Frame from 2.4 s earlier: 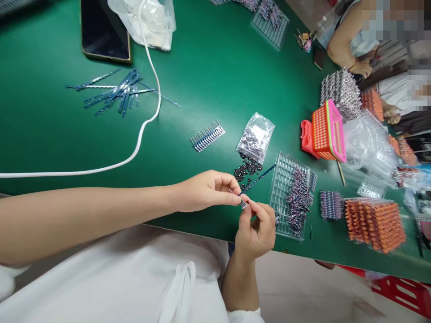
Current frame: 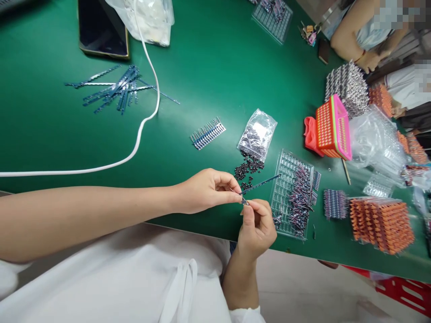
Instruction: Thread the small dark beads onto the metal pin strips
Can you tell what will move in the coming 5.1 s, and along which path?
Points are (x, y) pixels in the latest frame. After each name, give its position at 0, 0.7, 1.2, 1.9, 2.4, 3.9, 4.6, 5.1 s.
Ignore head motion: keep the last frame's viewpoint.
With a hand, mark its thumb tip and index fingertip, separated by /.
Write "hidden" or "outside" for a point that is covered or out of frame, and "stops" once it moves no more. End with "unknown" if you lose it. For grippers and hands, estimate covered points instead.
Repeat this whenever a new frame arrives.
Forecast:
thin blue metal strip: (260, 184) (261, 186) (257, 186) (255, 187) (253, 187) (251, 191) (256, 183) (254, 188)
small dark bead: (244, 203) (245, 203) (244, 204) (240, 209) (238, 210) (235, 210) (241, 204) (239, 200)
left hand: (244, 200)/(239, 199) (243, 200)/(239, 199) (242, 204)/(236, 203) (240, 207)/(233, 208) (239, 208)/(231, 210) (235, 208)/(227, 211) (240, 205)/(234, 203) (240, 199)/(237, 199)
right hand: (247, 207)/(245, 205) (247, 206)/(245, 206) (245, 205)/(243, 206) (242, 210)/(242, 207) (239, 211)/(241, 208) (236, 210)/(237, 208) (244, 207)/(243, 202) (241, 204)/(240, 203)

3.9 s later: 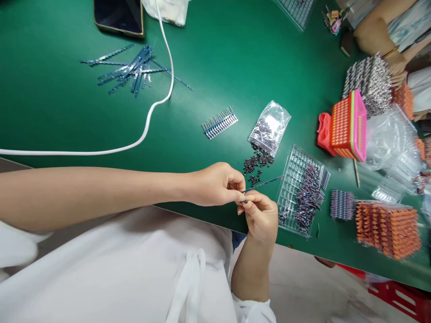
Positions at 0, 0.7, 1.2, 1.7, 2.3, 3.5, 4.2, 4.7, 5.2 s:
thin blue metal strip: (262, 184) (268, 176) (265, 182) (257, 183) (258, 192) (263, 165) (260, 159) (268, 154) (267, 152)
small dark bead: (244, 202) (250, 196) (248, 192) (248, 195) (245, 205) (288, 206) hidden hidden hidden
left hand: (245, 200)/(236, 202) (250, 197)/(244, 195) (250, 191)/(246, 191) (249, 190)/(238, 197) (249, 201)/(236, 205) (252, 181)/(246, 183) (254, 179)/(246, 184) (252, 171)/(246, 172) (252, 170)/(247, 173)
right hand: (245, 202)/(246, 200) (254, 200)/(252, 195) (251, 196)/(249, 196) (250, 200)/(250, 196) (251, 201)/(246, 199) (292, 209)/(288, 204) (292, 216)/(283, 209) (259, 192)/(254, 184) (261, 194)/(258, 188)

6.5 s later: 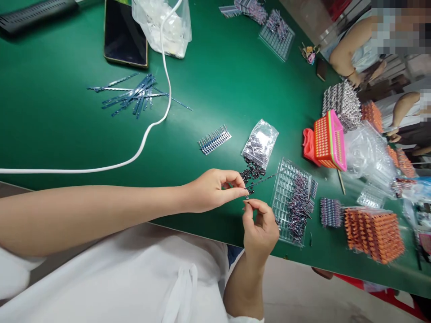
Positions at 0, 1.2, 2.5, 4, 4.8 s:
thin blue metal strip: (260, 181) (269, 200) (265, 184) (265, 204) (264, 208)
small dark bead: (246, 202) (255, 203) (250, 206) stops
left hand: (248, 193)/(245, 196) (247, 206)/(247, 208) (249, 199)/(245, 202) (246, 208)/(245, 208) (246, 209)/(245, 209)

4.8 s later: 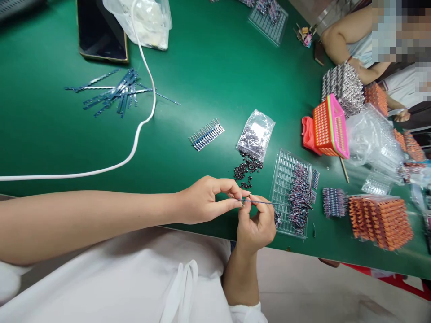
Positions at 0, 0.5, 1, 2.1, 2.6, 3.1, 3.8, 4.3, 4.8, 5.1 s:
thin blue metal strip: (260, 202) (261, 199) (260, 201) (261, 183) (261, 183) (253, 179) (252, 182) (253, 179) (252, 176) (251, 175)
small dark bead: (246, 200) (245, 198) (245, 199) (245, 200) (245, 200) (240, 201) (239, 205) (240, 203) stops
left hand: (241, 204)/(240, 204) (241, 202)/(239, 203) (241, 204)/(241, 205) (244, 198)/(239, 197) (241, 197)/(238, 198) (238, 198)/(233, 201) (237, 204)/(231, 206) (238, 202)/(232, 204) (240, 199)/(233, 201) (239, 199)/(234, 201)
right hand: (247, 200)/(249, 200) (246, 199)/(247, 199) (245, 200)/(248, 198) (246, 203)/(246, 204) (244, 203)/(245, 203) (242, 202)/(243, 202) (239, 205)/(239, 204) (240, 203)/(240, 202) (244, 202)/(241, 200) (244, 202)/(241, 199)

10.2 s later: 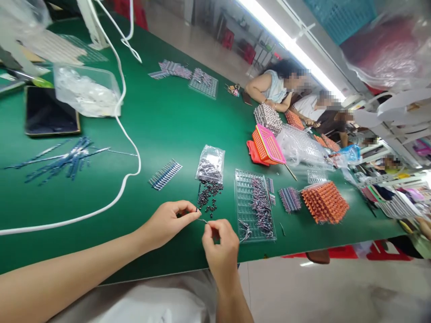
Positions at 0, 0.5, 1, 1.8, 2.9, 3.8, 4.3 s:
comb-like metal pin strip: (166, 175) (166, 175) (166, 175) (163, 174) (159, 186) (205, 228) (191, 237)
left hand: (200, 212)/(195, 219) (194, 208)/(195, 206) (80, 167)/(88, 163) (168, 181)/(175, 163) (167, 194)/(170, 184) (206, 216)/(206, 208) (205, 219)/(205, 220)
right hand: (212, 226)/(207, 226) (248, 223)/(246, 221) unknown

